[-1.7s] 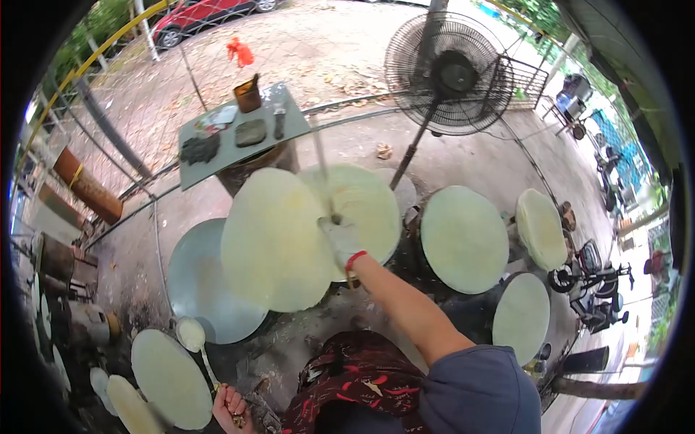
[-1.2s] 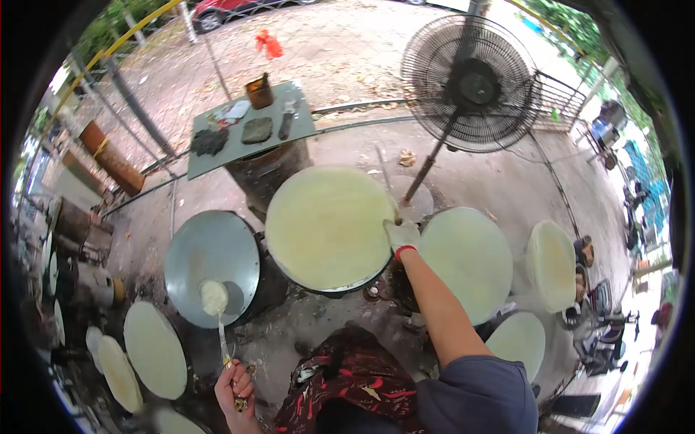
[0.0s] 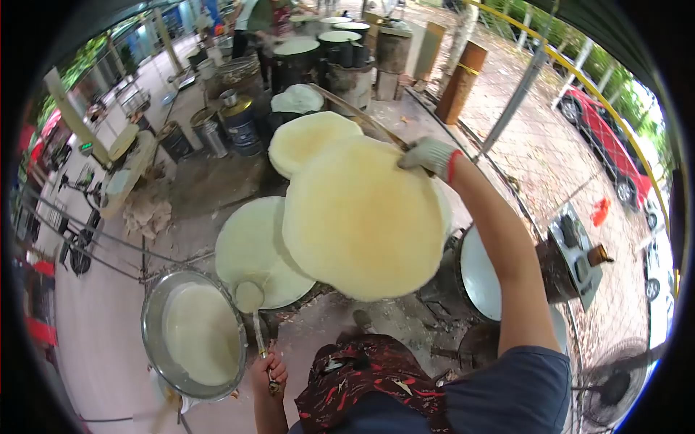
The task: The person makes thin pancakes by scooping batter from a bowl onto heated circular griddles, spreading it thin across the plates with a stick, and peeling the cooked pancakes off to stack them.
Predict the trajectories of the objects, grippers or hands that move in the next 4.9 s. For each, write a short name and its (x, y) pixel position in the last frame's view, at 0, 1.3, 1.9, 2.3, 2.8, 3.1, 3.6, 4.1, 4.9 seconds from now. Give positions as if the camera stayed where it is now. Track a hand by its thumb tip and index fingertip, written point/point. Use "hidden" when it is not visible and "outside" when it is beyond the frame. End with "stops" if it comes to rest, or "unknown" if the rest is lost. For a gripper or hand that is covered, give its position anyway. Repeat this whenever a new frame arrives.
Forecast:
metal ladle: (256, 323) (190, 352) (195, 356) (136, 323) (175, 338) (402, 376) (568, 383) (558, 360) (564, 327)
long spreading stick: (369, 122) (221, 265) (195, 332) (156, 325) (200, 310) (428, 376) (520, 403) (532, 394) (551, 360)
thin round pancake: (364, 219) (319, 144) stops
left hand: (268, 355)/(269, 353) (209, 368)/(213, 368) (209, 374)/(210, 375) (154, 348)/(155, 350) (190, 371)/(187, 372) (376, 399)/(376, 402) (543, 399)/(544, 395) (540, 358)/(543, 355) (547, 313)/(557, 314)
right hand: (401, 164)/(401, 160) (246, 271)/(244, 271) (204, 327)/(209, 331) (161, 327)/(164, 328) (224, 333)/(224, 321) (440, 400)/(441, 384) (512, 417)/(515, 410) (518, 401)/(519, 402) (547, 365)/(542, 365)

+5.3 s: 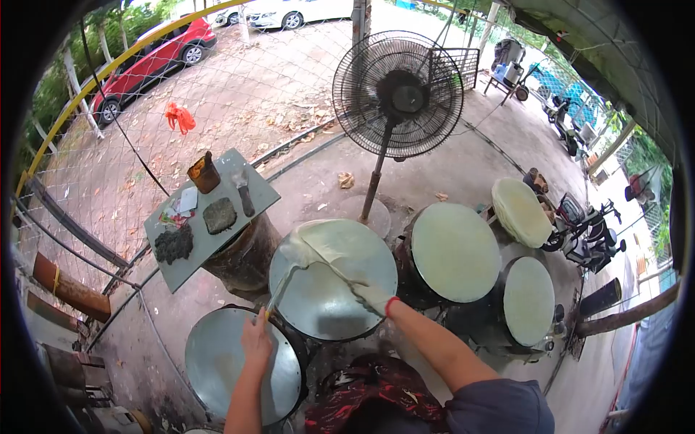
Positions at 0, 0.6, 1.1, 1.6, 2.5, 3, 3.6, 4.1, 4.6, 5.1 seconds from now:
metal ladle: (282, 284) (248, 304) (266, 338) (306, 341) (345, 359) (286, 400) outside outside (377, 394) (372, 376)
long spreading stick: (342, 276) (328, 267) (333, 287) (366, 280) (377, 285) (322, 354) (353, 345) (374, 357) (396, 292) (395, 258)
left hand: (262, 333)/(263, 310) (275, 352)/(272, 351) (301, 365)/(301, 367) (342, 374)/(335, 376) (375, 399)/(365, 397) outside outside outside (409, 422)/(408, 415) (404, 410)/(400, 404)
right hand: (357, 288)/(353, 288) (351, 281)/(348, 277) (361, 281)/(357, 284) (382, 272)/(379, 277) (389, 285)/(383, 285) (335, 365)/(329, 357) (347, 363)/(345, 360) (387, 371)/(384, 367) (414, 312)/(412, 312) (407, 274)/(403, 265)

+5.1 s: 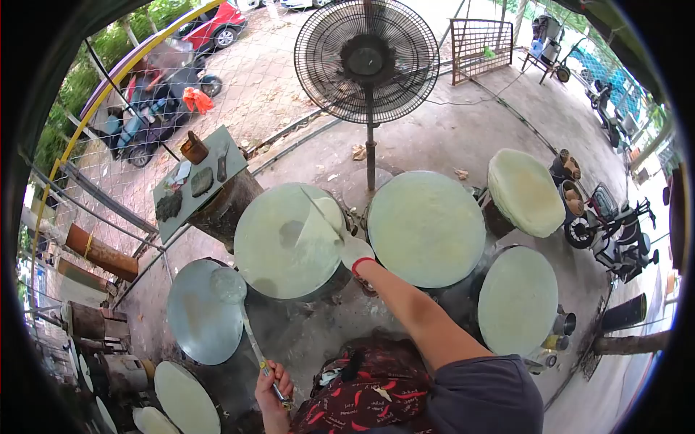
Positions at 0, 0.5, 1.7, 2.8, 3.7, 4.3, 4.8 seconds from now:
metal ladle: (247, 325) (247, 328) (276, 287) (193, 300) (169, 312) (164, 337) (163, 360)
long spreading stick: (330, 224) (318, 239) (322, 294) (234, 280) (207, 296) (193, 304) (184, 313)
left hand: (267, 372)/(271, 366) (261, 369)/(262, 364) (299, 315)/(296, 319) (212, 328)/(212, 329) (175, 345)/(168, 332) (170, 373)/(164, 360) (176, 389)/(168, 381)
right hand: (339, 242)/(344, 233) (332, 268)/(334, 262) (331, 302)/(328, 296) (252, 307)/(251, 293) (215, 316)/(220, 308) (197, 313)/(204, 309) (194, 316)/(199, 311)

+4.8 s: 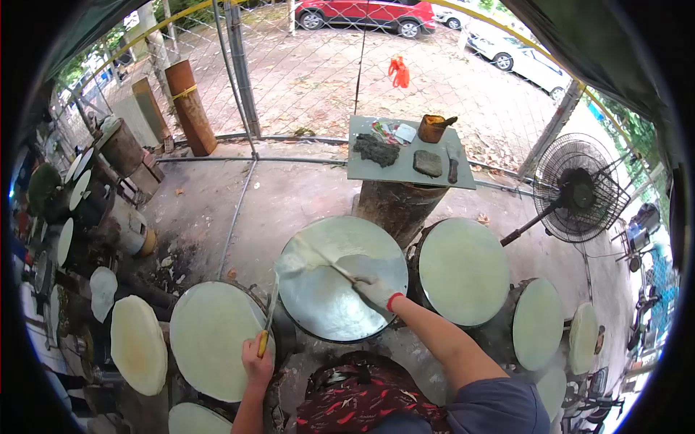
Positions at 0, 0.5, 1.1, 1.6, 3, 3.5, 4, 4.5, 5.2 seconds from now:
metal ladle: (273, 304) (252, 317) (261, 370) (291, 387) outside (269, 430) (357, 398) (359, 383) (331, 388)
long spreading stick: (339, 269) (345, 289) (347, 265) (355, 292) (338, 354) (377, 338) (400, 313) (409, 282) (381, 295)
left hand: (265, 348)/(261, 333) (290, 357)/(284, 351) (302, 394)/(296, 388) (332, 411)/(325, 405) outside outside outside/(377, 429) (376, 426)/(376, 418) (346, 422)/(344, 415)
right hand: (361, 283)/(359, 279) (375, 290)/(370, 293) (363, 268)/(365, 271) (386, 284)/(382, 287) (337, 373)/(341, 366) (382, 368)/(380, 362) (413, 331)/(411, 328) (413, 297)/(411, 286) (404, 310)/(400, 303)

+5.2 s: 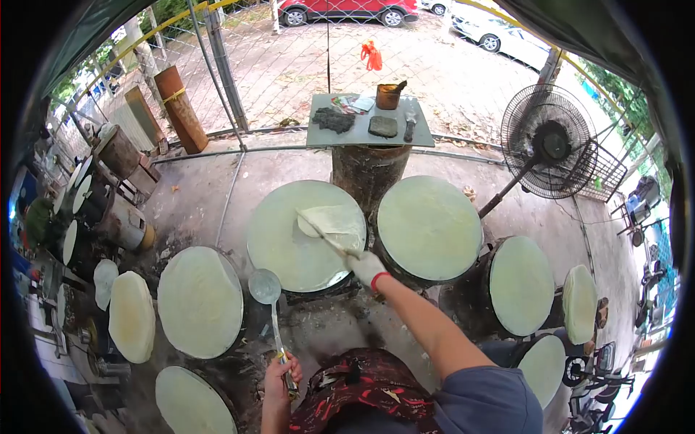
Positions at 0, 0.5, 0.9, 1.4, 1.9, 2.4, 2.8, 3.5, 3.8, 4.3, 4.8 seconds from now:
metal ladle: (275, 323) (296, 317) (294, 298) (292, 285) (261, 383) outside outside outside outside outside outside
long spreading stick: (331, 242) (335, 227) (338, 250) (360, 246) (307, 302) (166, 367) (146, 382) (201, 248) (189, 249) (69, 329) (77, 367)
thin round pancake: (194, 403) (194, 403) (194, 403) (194, 403) (194, 403) (194, 403) (196, 411) (216, 298) (218, 297) (158, 324) (132, 318)
left hand: (289, 362)/(288, 356) (310, 355)/(311, 351) (314, 325)/(312, 329) (314, 326)/(315, 327) (285, 403)/(287, 405) outside outside outside outside outside outside
right hand: (353, 255)/(353, 251) (356, 237)/(354, 232) (368, 257)/(362, 255) (373, 273)/(366, 268) (332, 324)/(328, 315) (188, 380)/(193, 370) (171, 396)/(172, 390) (215, 270)/(221, 265) (210, 271)/(214, 263) (99, 348)/(101, 341) (73, 341)/(72, 338)

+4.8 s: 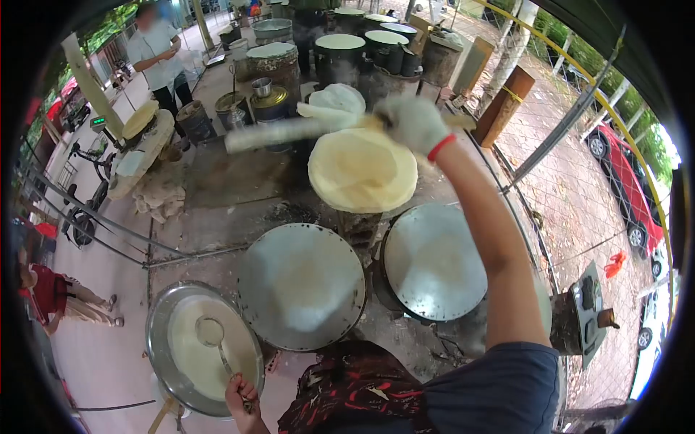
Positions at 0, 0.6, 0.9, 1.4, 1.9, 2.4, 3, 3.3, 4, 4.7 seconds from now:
metal ladle: (223, 356) (221, 344) (206, 392) (190, 369) (131, 353) (142, 379) (451, 332) (492, 277) (453, 231) (424, 227)
long spreading stick: (326, 126) (328, 197) (235, 313) (210, 350) (151, 357) (159, 350) (438, 362) (498, 308) (486, 289) (460, 263)
left hand: (236, 376)/(238, 375) (233, 382)/(236, 382) (218, 402)/(222, 405) (205, 389)/(205, 390) (153, 381)/(153, 383) (166, 405)/(165, 410) (429, 374)/(423, 377) (472, 319)/(468, 315) (426, 258)/(425, 249) (382, 248)/(398, 231)
right hand: (386, 125)/(384, 121) (358, 212)/(357, 201) (265, 328)/(258, 316) (216, 345)/(223, 345) (157, 360)/(160, 362) (188, 373)/(186, 359) (462, 380)/(459, 366) (489, 331)/(488, 322) (473, 306)/(475, 304) (459, 280)/(458, 279)

